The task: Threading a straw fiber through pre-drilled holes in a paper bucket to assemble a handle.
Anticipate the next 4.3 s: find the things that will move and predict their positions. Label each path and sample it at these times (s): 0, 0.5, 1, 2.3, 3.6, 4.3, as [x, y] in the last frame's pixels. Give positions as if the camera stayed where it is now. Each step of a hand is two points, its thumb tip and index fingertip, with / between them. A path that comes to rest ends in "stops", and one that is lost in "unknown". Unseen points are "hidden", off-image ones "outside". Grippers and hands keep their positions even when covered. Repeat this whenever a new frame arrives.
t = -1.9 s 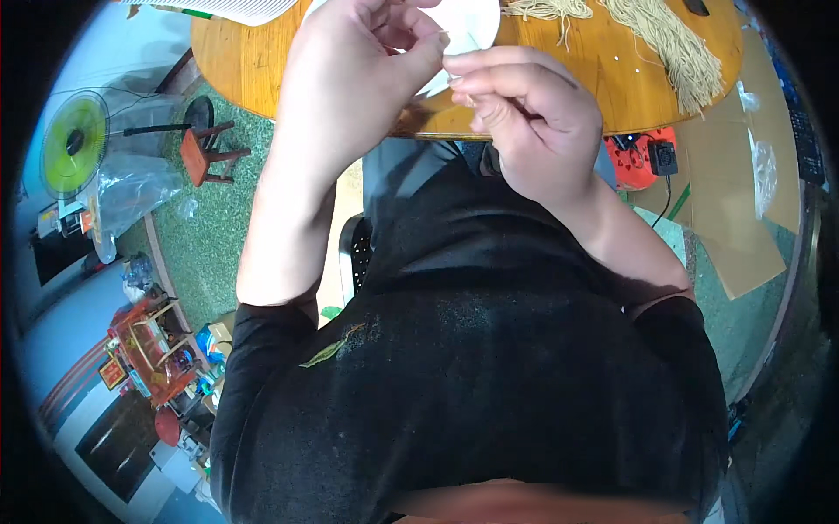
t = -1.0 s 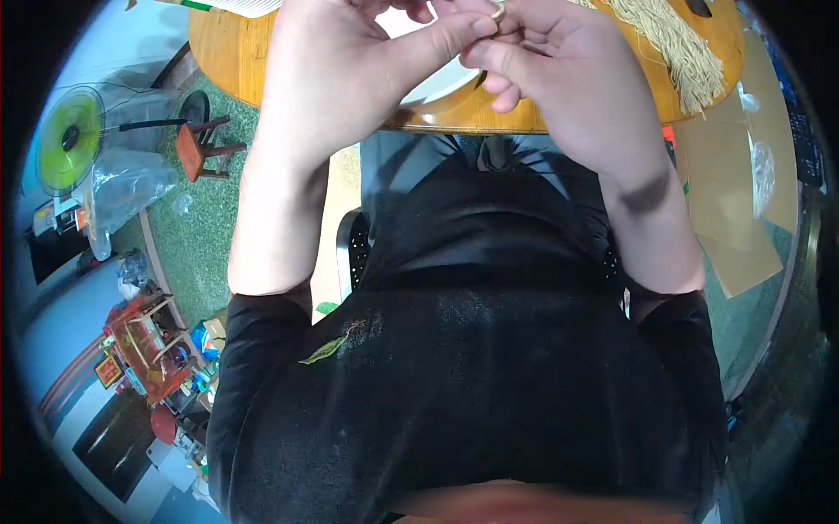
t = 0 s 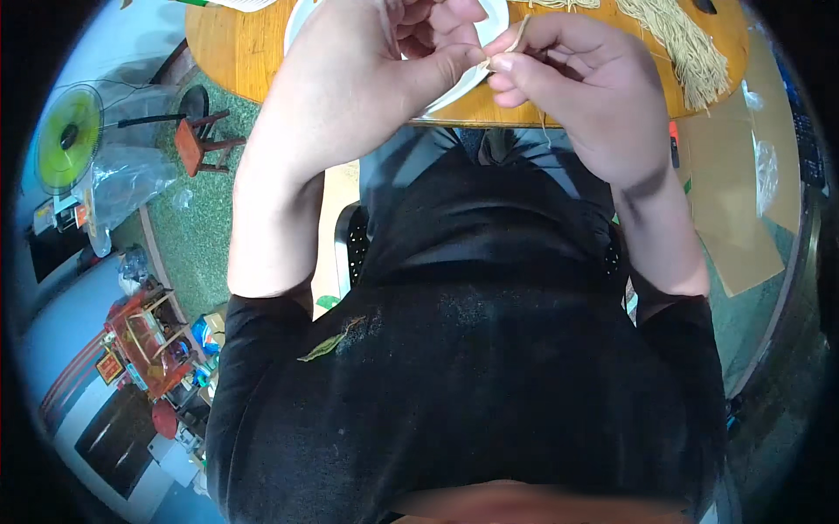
orange paper bucket with white inside: [419, 52] [414, 46] [406, 41] outside [360, 8] [356, 3]
tan straw string: [513, 46] [531, 67] [524, 76] [528, 93] outside outside
left hand: [480, 63]/[480, 25] [502, 58]/[509, 25] [476, 68]/[484, 72] [485, 96]/[478, 82] [298, 95]/[304, 71] [430, 83]/[438, 48]
right hand: [513, 62]/[495, 51] [503, 61]/[506, 51] [494, 68]/[504, 58] [549, 119]/[553, 97] outside outside

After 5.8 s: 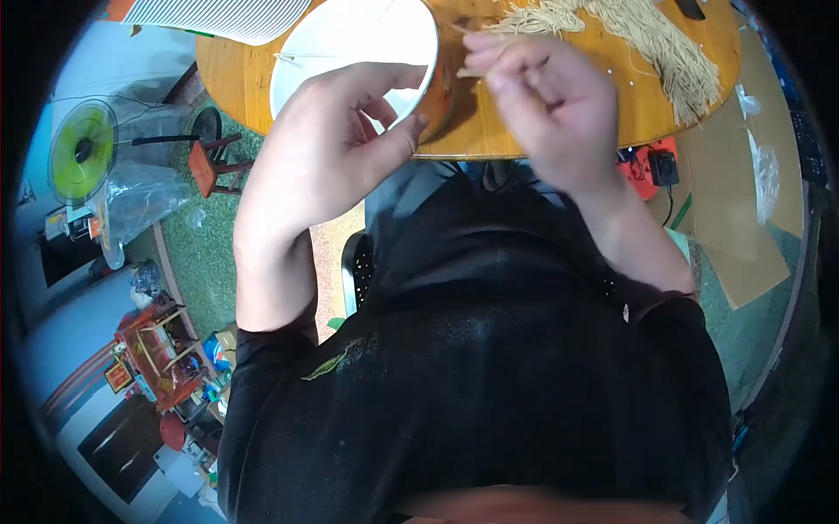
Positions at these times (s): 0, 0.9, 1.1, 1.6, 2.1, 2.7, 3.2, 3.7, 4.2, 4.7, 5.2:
orange paper bucket with white inside: [364, 55] [377, 60] [378, 56] [379, 54] [376, 51] [371, 49] [370, 60] [373, 68] [370, 79] [370, 88] [372, 110]
tan straw string: [468, 59] [466, 82] [468, 78] [475, 72] [488, 81] [448, 56] [433, 70] [436, 63] [461, 70] [457, 69] [455, 82]
left hand: [408, 126]/[411, 83] [438, 125]/[433, 88] [435, 110]/[440, 85] [432, 89]/[433, 91] [422, 88]/[420, 81] [440, 94]/[428, 87] [420, 78]/[419, 76] [441, 72]/[432, 61] [434, 77]/[461, 53] [429, 87]/[453, 62] [421, 114]/[428, 108]
right hand: [493, 67]/[490, 66] [465, 106]/[461, 94] [460, 106]/[458, 96] [460, 100]/[463, 94] [517, 62]/[511, 58] [477, 44]/[502, 34] [454, 73]/[488, 66] [463, 57]/[500, 59] [466, 63]/[480, 53] [467, 69]/[459, 42] [460, 89]/[481, 60]

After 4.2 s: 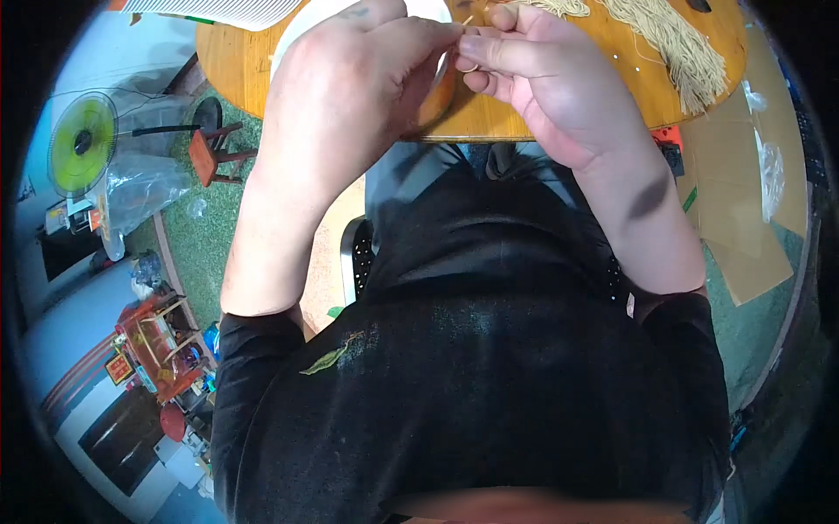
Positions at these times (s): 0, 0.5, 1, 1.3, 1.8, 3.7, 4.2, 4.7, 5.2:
orange paper bucket with white inside: [370, 55] [370, 63] [371, 82] [382, 85] [379, 80] [394, 80] [386, 95] [393, 96] [405, 101]
tan straw string: [464, 46] [458, 45] [454, 53] [449, 55] [448, 49] [471, 66] [480, 70] [497, 82] [513, 104]
left hand: [436, 52]/[464, 28] [431, 62]/[456, 36] [422, 84]/[429, 79] [421, 55]/[435, 71] [438, 38]/[445, 48] [430, 43]/[418, 42] [511, 71]/[489, 46] [475, 81]/[490, 66] [496, 129]/[517, 101]
right hand: [469, 40]/[484, 30] [470, 45]/[462, 20] [463, 63]/[484, 34] [484, 72]/[491, 51] [481, 68]/[486, 65] [494, 58]/[475, 49] [484, 74]/[473, 66] [513, 82]/[494, 80] [529, 100]/[520, 88]

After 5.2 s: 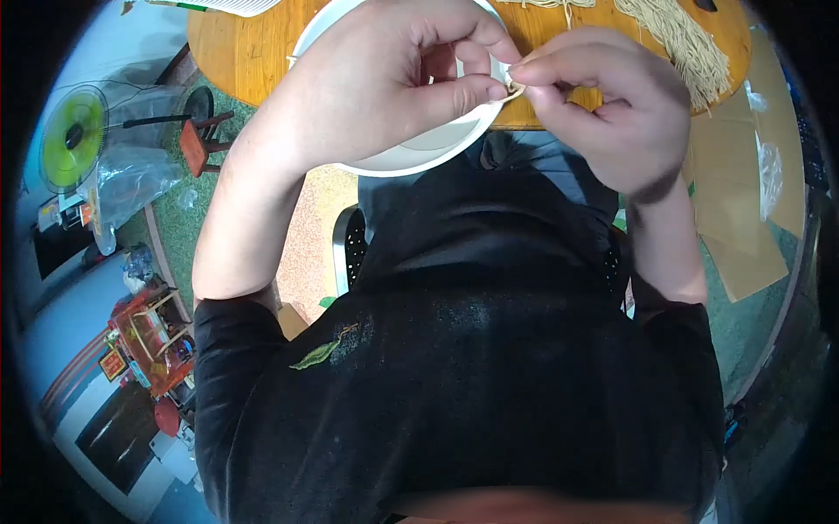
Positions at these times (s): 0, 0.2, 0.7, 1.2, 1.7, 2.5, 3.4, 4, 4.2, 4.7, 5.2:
orange paper bucket with white inside: [404, 85] [403, 81] [405, 81] [408, 82] [413, 65] hidden hidden hidden hidden hidden hidden
tan straw string: [514, 92] [512, 91] [516, 95] [511, 112] [536, 91] outside outside hidden hidden hidden hidden
left hand: [502, 116]/[526, 87] [496, 87]/[512, 54] [504, 98]/[513, 90] [498, 91]/[497, 95] [509, 100]/[508, 65] outside [444, 47]/[430, 21] outside outside unknown
right hand: [535, 88]/[526, 75] [526, 96]/[524, 82] [515, 107]/[527, 93] [511, 117]/[531, 114] [544, 94]/[611, 108] unknown

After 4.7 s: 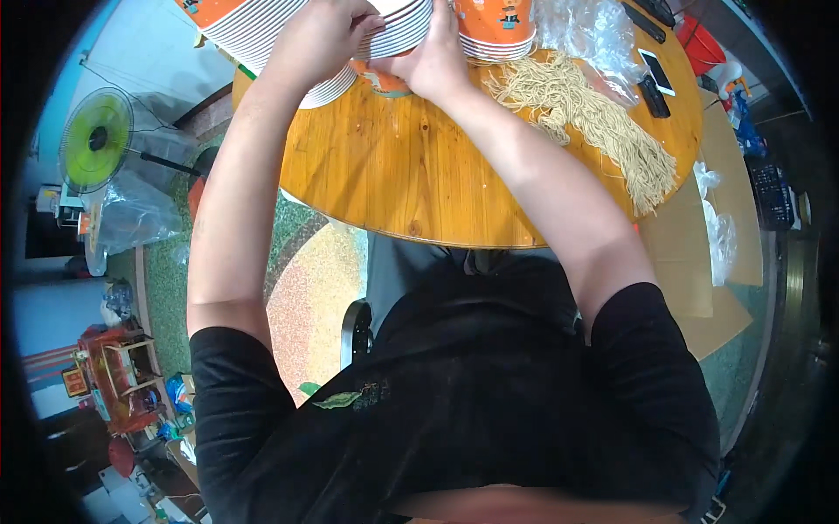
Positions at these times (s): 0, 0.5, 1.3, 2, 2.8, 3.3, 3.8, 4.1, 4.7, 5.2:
orange paper bucket with white inside: [384, 7] [377, 4] [418, 150] [412, 157] [415, 149] [415, 136] [414, 143] stops
tan straw string: hidden hidden hidden hidden hidden hidden hidden [540, 165] [534, 167] [520, 176]
left hand: [383, 19]/[380, 24] outside [370, 171]/[363, 162] [407, 218]/[403, 191] [441, 212]/[434, 201] [434, 194]/[438, 172] [506, 256]/[509, 246] [511, 248]/[511, 240] [531, 175]/[530, 169] [512, 193]/[510, 187]
right hand: [363, 61]/outside [368, 65]/outside [434, 229]/[469, 106] [429, 231]/[469, 129] [501, 187]/[507, 147] [557, 156]/[553, 150] [561, 157]/[560, 145] [555, 161]/[553, 155] [539, 173]/[539, 167] [540, 161]/[539, 157]

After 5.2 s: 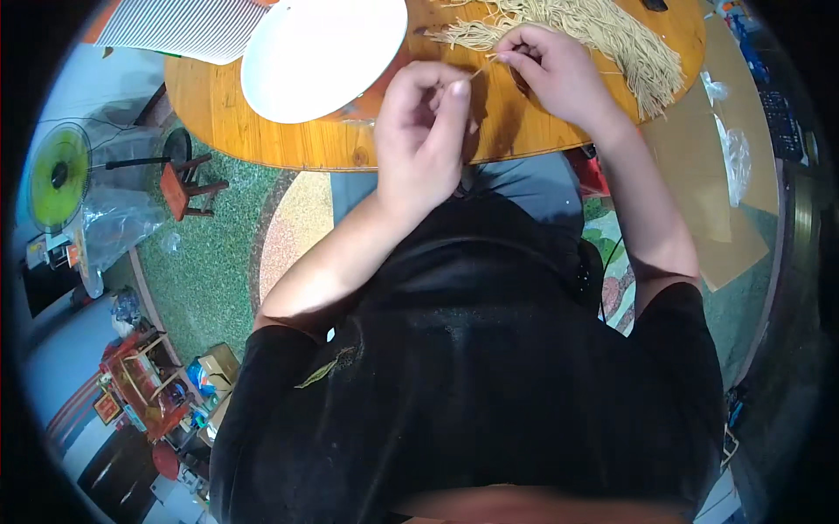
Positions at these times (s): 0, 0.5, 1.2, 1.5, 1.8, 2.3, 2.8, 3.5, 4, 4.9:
orange paper bucket with white inside: [328, 55] [328, 55] [328, 55] [328, 55] [328, 55] [328, 55] [322, 65] [319, 68] stops
tan straw string: [478, 71] [372, 223] [390, 157] [398, 162] [404, 166] [405, 134] [393, 106] [387, 103] [380, 101] [382, 107]
left hand: [462, 89]/[459, 82] [179, 365]/[166, 337] [382, 160]/[382, 156] [381, 158]/[387, 139] [382, 157]/[390, 156] [372, 167]/[326, 140] [365, 126]/[373, 87] [354, 116]/[371, 85] [354, 101]/[374, 86] [351, 89]/[358, 75]
right hand: [506, 53]/[505, 49] [525, 39]/[507, 21] [398, 177]/[391, 159] [405, 167]/[402, 162] [406, 168]/[407, 161] [417, 141]/[425, 140] [396, 119]/[408, 112] [395, 111]/[398, 104] [390, 107]/[393, 100] [384, 114]/[385, 107]

